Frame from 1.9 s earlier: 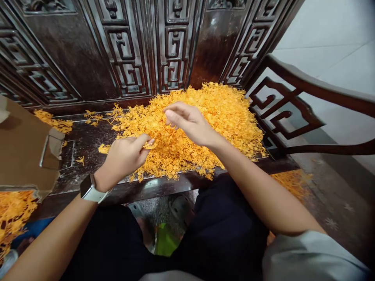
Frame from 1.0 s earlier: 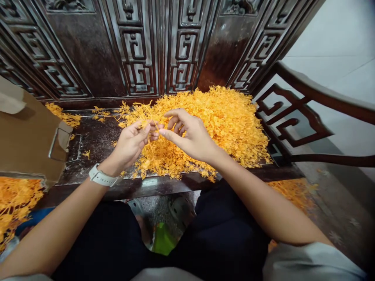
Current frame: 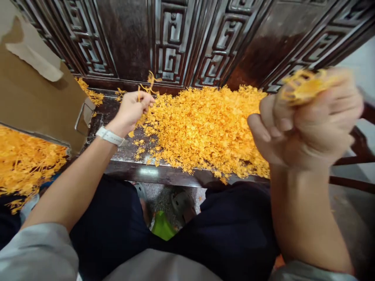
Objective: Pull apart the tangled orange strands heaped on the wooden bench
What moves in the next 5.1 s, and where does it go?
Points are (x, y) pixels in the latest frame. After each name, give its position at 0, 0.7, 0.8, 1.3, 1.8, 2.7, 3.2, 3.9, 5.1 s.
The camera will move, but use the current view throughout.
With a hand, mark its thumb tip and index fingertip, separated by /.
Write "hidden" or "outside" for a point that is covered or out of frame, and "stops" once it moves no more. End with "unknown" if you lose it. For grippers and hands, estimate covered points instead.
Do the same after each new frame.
branched orange plastic sprig: (146, 92) (165, 113) (164, 114) (164, 117) (150, 108) (169, 124) (170, 128) (115, 99) (172, 111)
left hand: (154, 99)/(153, 104) (167, 106)/(160, 115) (167, 104)/(160, 114) (168, 102)/(160, 111) (148, 95)/(149, 107) (155, 111)/(156, 114) (166, 110)/(167, 115) (109, 86)/(106, 86) (166, 99)/(168, 102)
right hand: (279, 93)/(284, 96) (172, 135)/(170, 130) (174, 138)/(176, 138) (194, 121)/(202, 133) unknown

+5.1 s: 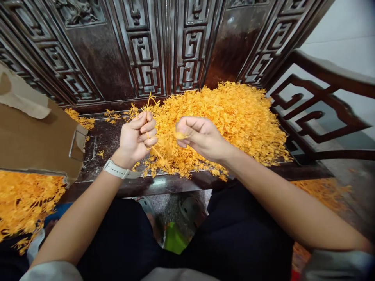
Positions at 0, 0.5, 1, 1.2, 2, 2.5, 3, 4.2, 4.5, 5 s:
branched orange plastic sprig: (151, 125) (127, 122) (167, 135) (161, 138) (124, 119) (158, 125) (135, 107) (148, 129) (133, 126) (141, 120)
left hand: (145, 115)/(144, 118) (114, 109)/(113, 114) (170, 126)/(164, 138) (175, 150)/(158, 154) (134, 120)/(119, 133) (166, 122)/(162, 133) (143, 105)/(139, 121) (152, 118)/(152, 135) (116, 103)/(120, 122) (136, 108)/(141, 112)
right hand: (184, 125)/(189, 135) (173, 136)/(175, 119) (164, 130)/(173, 135) (162, 148)/(175, 150) (196, 135)/(201, 138) (176, 134)/(181, 133) (190, 174)/(206, 173) (219, 104)/(221, 94) (168, 140)/(166, 136) (165, 134)/(172, 129)

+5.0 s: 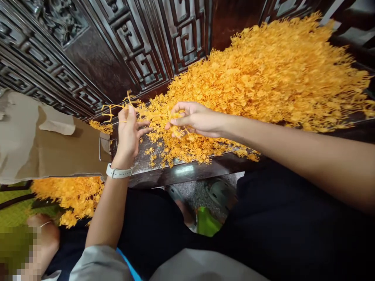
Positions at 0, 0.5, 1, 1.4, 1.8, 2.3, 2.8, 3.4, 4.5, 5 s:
branched orange plastic sprig: (138, 116) (143, 102) (122, 92) (103, 98) (112, 44) outside (90, 49) (116, 51) (248, 142) hidden
left hand: (128, 105)/(138, 107) (157, 112)/(159, 115) (149, 113)/(143, 120) (123, 111)/(119, 115) (138, 49)/(145, 61) (152, 23)/(158, 25) (102, 52)/(98, 56) (134, 60)/(130, 59) (243, 155)/(236, 156) (173, 96)/(175, 94)
right hand: (166, 124)/(173, 116) (166, 104)/(173, 118) (165, 85)/(176, 92) (213, 59)/(216, 55) (208, 44)/(213, 60) (186, 35)/(188, 59) (144, 127)/(142, 117) (142, 220)/(146, 225) (285, 137)/(264, 140) outside

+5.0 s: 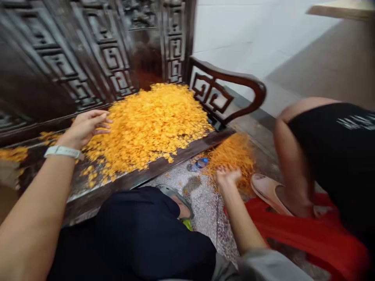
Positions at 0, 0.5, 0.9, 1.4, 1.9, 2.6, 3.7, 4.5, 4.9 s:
orange plastic sprig with flower clusters: (52, 137) (52, 137) (63, 141) (62, 122) (96, 108) (89, 113) (95, 131) (104, 129) (113, 140)
left hand: (108, 117)/(110, 116) (85, 164)/(83, 163) (88, 153)/(85, 156) (79, 141)/(78, 144) (88, 113)/(86, 121) (66, 117)/(71, 127) (84, 132)/(82, 142) (90, 128)/(91, 134) (104, 136)/(105, 139)
right hand: (238, 159)/(232, 163) (155, 136)/(156, 134) (86, 148)/(84, 145) (71, 108)/(81, 111) (92, 106)/(101, 107) (121, 113)/(117, 116) (92, 122)/(98, 128) (112, 137)/(115, 127) (103, 131)/(110, 130)

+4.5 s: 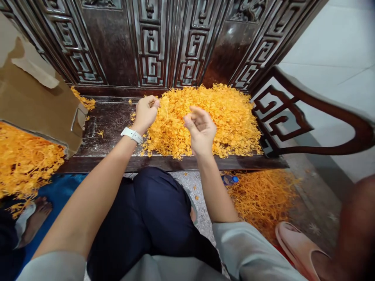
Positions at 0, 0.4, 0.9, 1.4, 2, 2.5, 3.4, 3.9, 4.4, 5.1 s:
orange plastic sprig with flower clusters: (164, 108) (171, 121) (174, 110) (167, 108) (175, 123) (154, 100) (163, 87) (176, 101) (145, 99) (166, 104)
left hand: (157, 102)/(156, 108) (167, 114)/(167, 117) (165, 103)/(164, 105) (158, 104)/(159, 109) (169, 113)/(172, 116) (148, 96)/(151, 99) (152, 87)/(151, 94) (170, 99)/(163, 110) (138, 86)/(136, 102) (165, 95)/(158, 108)
right hand: (184, 118)/(187, 110) (175, 109)/(175, 111) (195, 128)/(193, 134) (190, 102)/(190, 97) (182, 120)/(182, 126) (197, 145)/(193, 150) (166, 114)/(168, 109) (178, 105)/(180, 114) (184, 117)/(179, 120) (175, 106)/(172, 99)

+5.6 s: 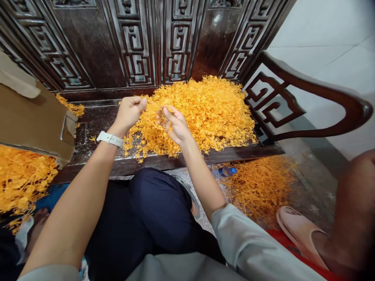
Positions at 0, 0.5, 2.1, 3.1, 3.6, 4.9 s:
orange plastic sprig with flower clusters: (154, 109) (144, 107) (118, 106) (140, 101) hidden (158, 99)
left hand: (149, 101)/(144, 111) (141, 93)/(137, 103) (104, 79)/(105, 98) (135, 84)/(130, 96) unknown
right hand: (163, 109)/(159, 106) (147, 115)/(152, 120) (173, 121)/(164, 116) (159, 101)/(161, 108) (154, 147)/(152, 149) (168, 116)/(165, 122)

